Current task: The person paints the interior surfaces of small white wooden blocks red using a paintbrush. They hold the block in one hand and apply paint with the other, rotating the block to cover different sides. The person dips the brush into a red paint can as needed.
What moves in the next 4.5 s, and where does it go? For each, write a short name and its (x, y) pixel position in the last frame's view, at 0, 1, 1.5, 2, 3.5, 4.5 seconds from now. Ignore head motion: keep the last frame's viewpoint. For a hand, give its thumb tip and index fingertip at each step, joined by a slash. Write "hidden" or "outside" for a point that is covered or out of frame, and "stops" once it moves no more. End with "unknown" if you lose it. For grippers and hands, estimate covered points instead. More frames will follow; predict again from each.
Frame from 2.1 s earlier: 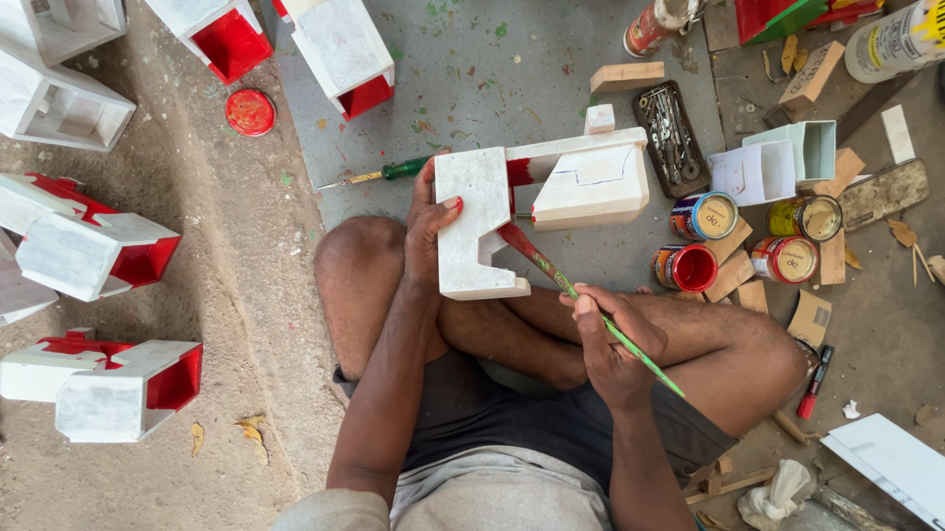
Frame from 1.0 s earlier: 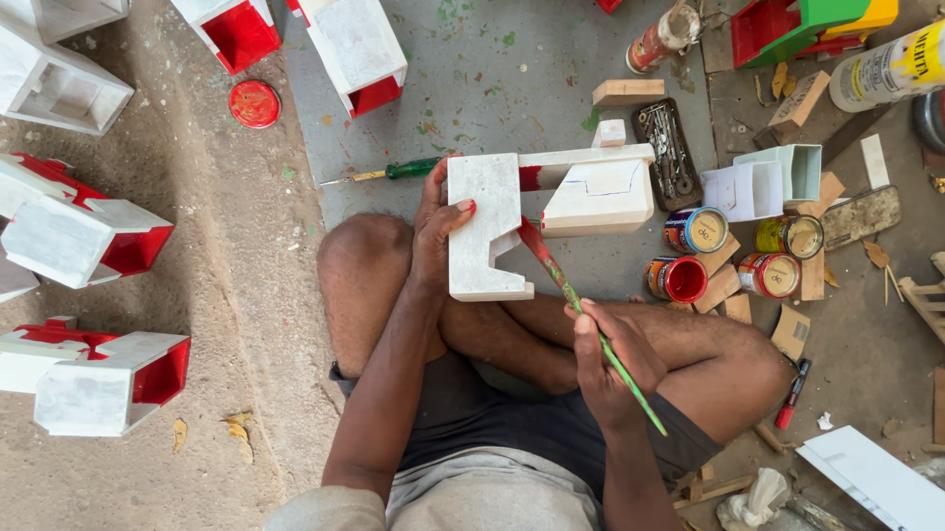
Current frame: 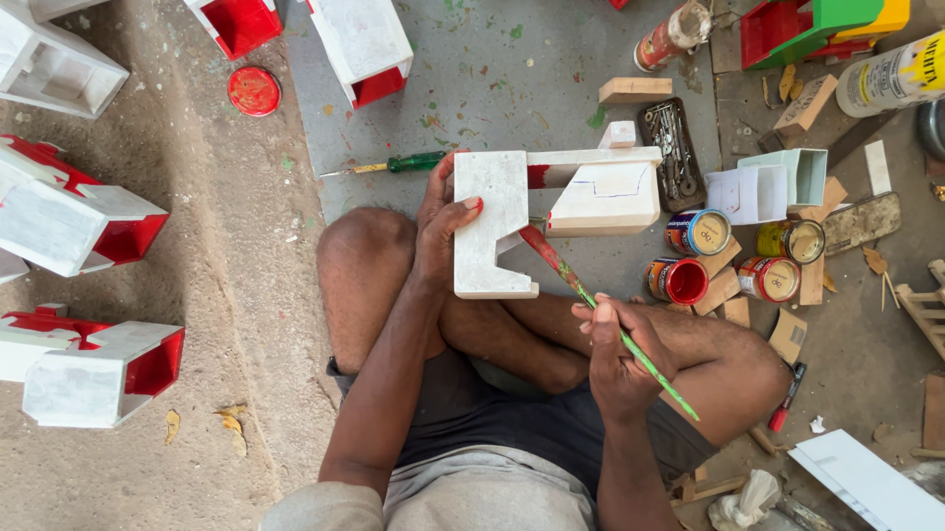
right hand: (603, 307)/(601, 296) (594, 313)/(596, 306) (597, 316)/(600, 305) (593, 319)/(596, 308) (587, 316)/(585, 306) (585, 316)/(583, 303)

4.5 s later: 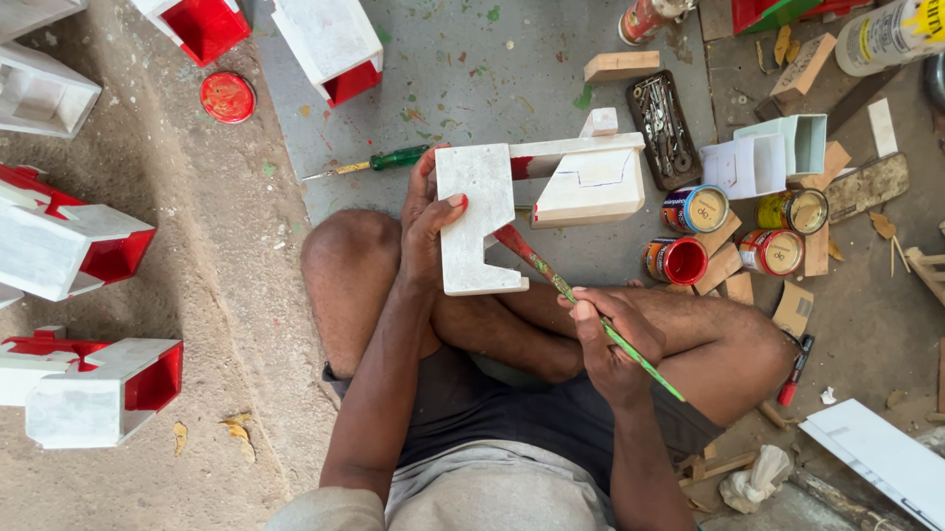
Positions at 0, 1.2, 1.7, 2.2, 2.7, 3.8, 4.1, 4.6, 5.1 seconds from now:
white wooden toy truck body: (503, 193) (488, 197) (484, 198) (493, 196) (516, 194) (531, 192) stops
green paintbrush with red tip: (588, 310) (588, 300) (593, 292) (608, 304) (606, 310) (613, 320) (608, 317) stops
left hand: (456, 206)/(446, 145) (442, 208)/(434, 146) (439, 208)/(431, 148) (448, 207)/(441, 148) (469, 204)/(455, 144) (488, 204)/(467, 144) stops
right hand: (583, 302)/(581, 289) (586, 299)/(583, 285) (594, 288)/(585, 276) (608, 298)/(603, 288) (602, 300)/(603, 288) (611, 309)/(613, 297) (605, 308)/(606, 295) (608, 312)/(610, 299) (602, 310)/(602, 299)

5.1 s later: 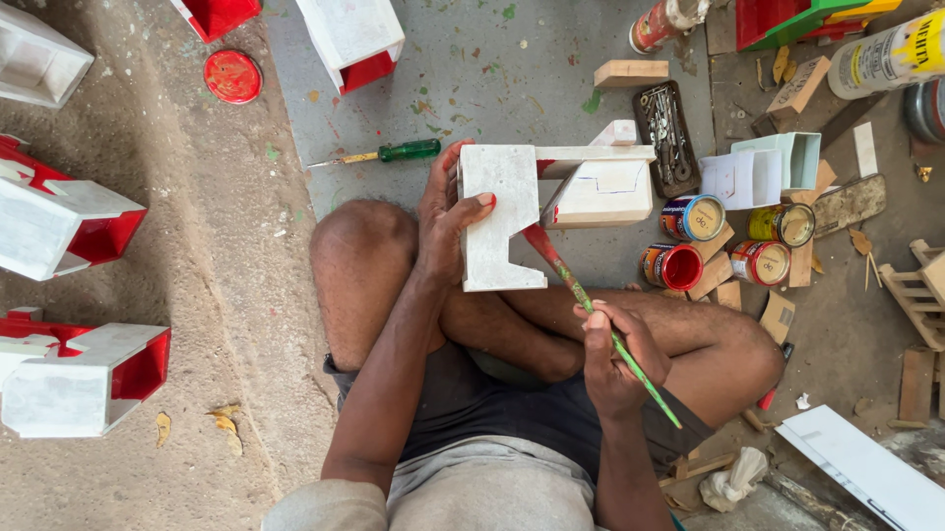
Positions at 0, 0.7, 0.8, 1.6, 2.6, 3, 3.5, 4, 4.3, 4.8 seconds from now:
white wooden toy truck body: (527, 195) (526, 196) (524, 195) (521, 195) (493, 191) (487, 191) (478, 192) (475, 191) (476, 191) (484, 188)
green paintbrush with red tip: (601, 324) (600, 329) (593, 325) (588, 325) (574, 314) (572, 308) (576, 307) (571, 299) (574, 296) (596, 319)
left hand: (485, 203)/(467, 141) (484, 203)/(465, 140) (483, 203)/(464, 142) (479, 202)/(461, 140) (448, 202)/(439, 141) (439, 200)/(431, 140) (433, 200)/(426, 139) (432, 201)/(425, 140) (434, 198)/(430, 139) (442, 193)/(439, 135)
right hand: (599, 312)/(599, 301) (597, 317)/(599, 305) (591, 314)/(592, 303) (581, 314)/(586, 301) (569, 302)/(565, 291) (570, 298)/(563, 287) (571, 294)/(564, 283) (567, 292)/(560, 281) (572, 291)/(566, 280) (598, 311)/(594, 300)

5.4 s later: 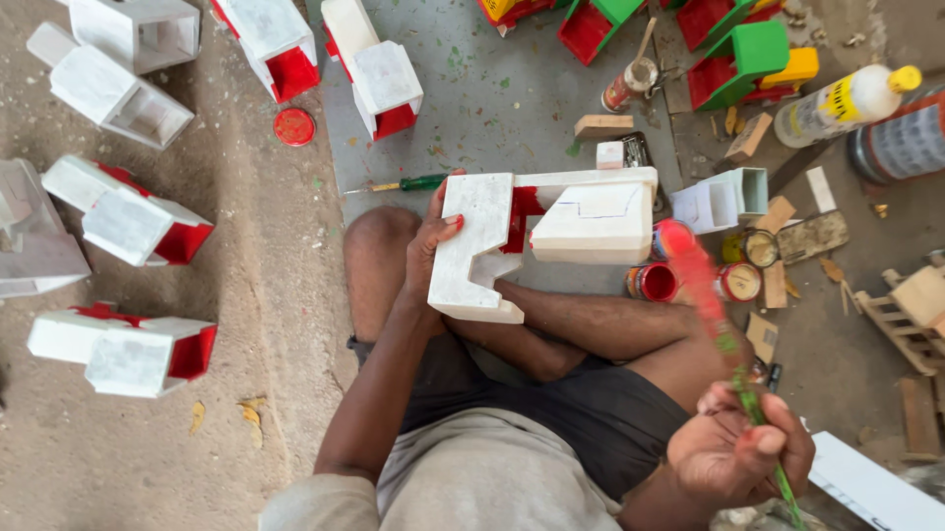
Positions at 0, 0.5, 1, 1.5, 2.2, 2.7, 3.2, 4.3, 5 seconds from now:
white wooden toy truck body: (501, 217) (591, 278) (612, 286) (641, 286) (656, 225) (644, 221) (573, 202) (550, 230) (536, 237)
green paintbrush with red tip: (738, 376) (898, 302) outside (935, 331) (927, 391) (928, 375) (783, 245) (623, 393) (565, 394)
left hand: (457, 227)/(462, 176) (527, 283)/(531, 203) (528, 279)/(553, 193) (455, 423)/(533, 211) (458, 210)/(557, 158) (473, 260)/(565, 137) (442, 212)/(502, 177) (435, 247)/(473, 177) (422, 259)/(457, 185)
right hand: (770, 443)/(764, 409) (852, 398)/(849, 345) (850, 403)/(884, 366) (850, 386)/(894, 366) (794, 409)/(839, 409) (798, 377)/(880, 388) (781, 308)/(768, 266) (607, 369)/(622, 357) (547, 369)/(565, 351)

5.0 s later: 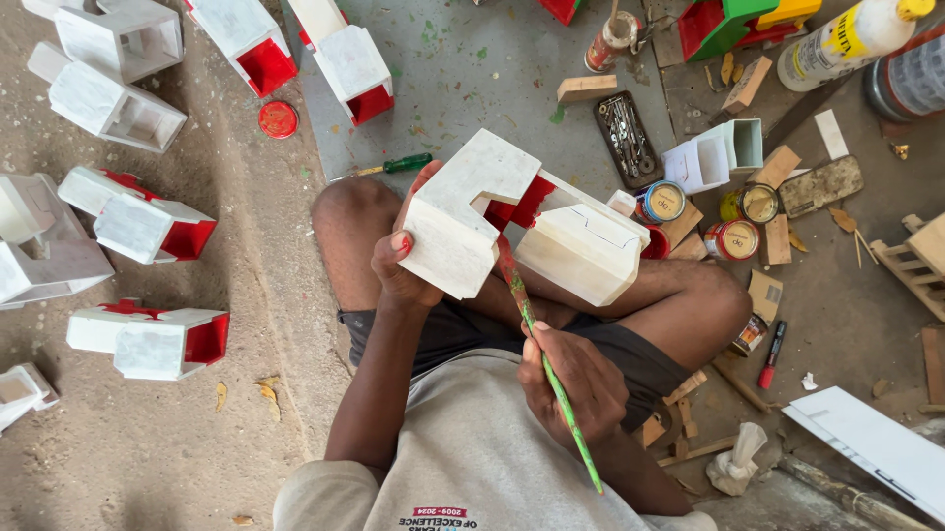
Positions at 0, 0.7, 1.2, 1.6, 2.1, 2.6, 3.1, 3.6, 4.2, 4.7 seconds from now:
white wooden toy truck body: (520, 209) (513, 214) (511, 216) (511, 215) (514, 214) (508, 216) (504, 218) (500, 223) (494, 223) (491, 221)
green paintbrush with red tip: (546, 361) (561, 354) (554, 348) (567, 349) (575, 345) (570, 353) (565, 354) (551, 365) (536, 381) (523, 367)
left hand: (405, 240)/(440, 163) (392, 245)/(428, 166) (393, 246)/(426, 169) (394, 244)/(427, 168) (399, 243)/(426, 166) (391, 245)/(419, 168) (390, 248)/(418, 170) (390, 250)/(415, 172) (384, 254)/(406, 172) (381, 254)/(403, 172)
right hand: (530, 339)/(544, 321) (540, 334)/(549, 316) (539, 330)/(544, 313) (546, 331)/(553, 312) (550, 323)/(557, 305) (544, 326)/(554, 309) (542, 330)/(550, 312) (529, 334)/(539, 317) (514, 349)/(531, 333) (505, 337)/(519, 322)

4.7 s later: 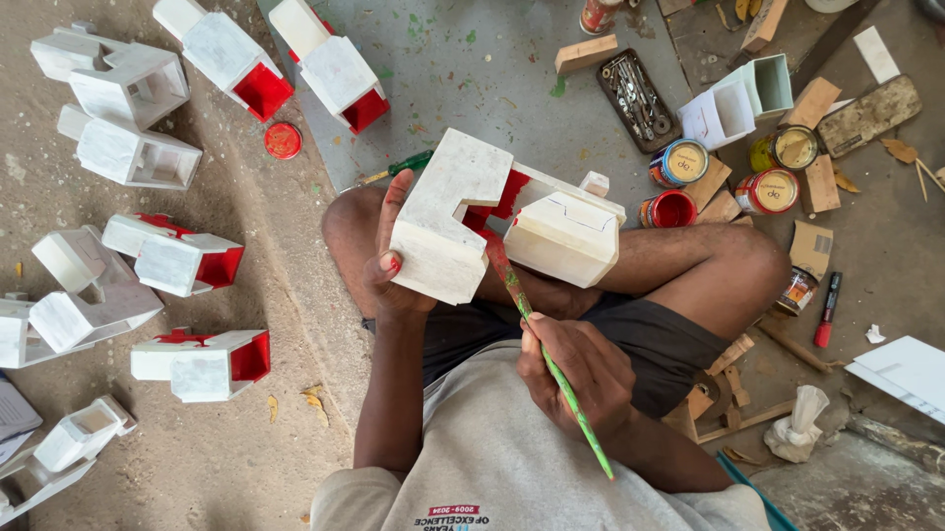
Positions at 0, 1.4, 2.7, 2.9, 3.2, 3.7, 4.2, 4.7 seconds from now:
white wooden toy truck body: (502, 209) (492, 174) (492, 156) (493, 157) (494, 149) (493, 164) (537, 220) (562, 229)
green paintbrush with red tip: (548, 355) (575, 317) (589, 275) (586, 272) (586, 260) (667, 281) (790, 173) (771, 191)
left hand: (395, 259)/(409, 172) (396, 234)/(405, 164) (394, 226)/(424, 169) (395, 225)/(427, 170) (392, 220)/(428, 161) (389, 238)/(409, 163) (408, 301)/(432, 170) (425, 283)/(465, 153)
right hand: (526, 327)/(538, 312) (569, 320)/(574, 293) (608, 296)/(602, 268) (611, 296)/(603, 266) (618, 287)/(604, 261) (700, 315)/(690, 289) (769, 262)/(802, 216) (765, 267)/(786, 220)

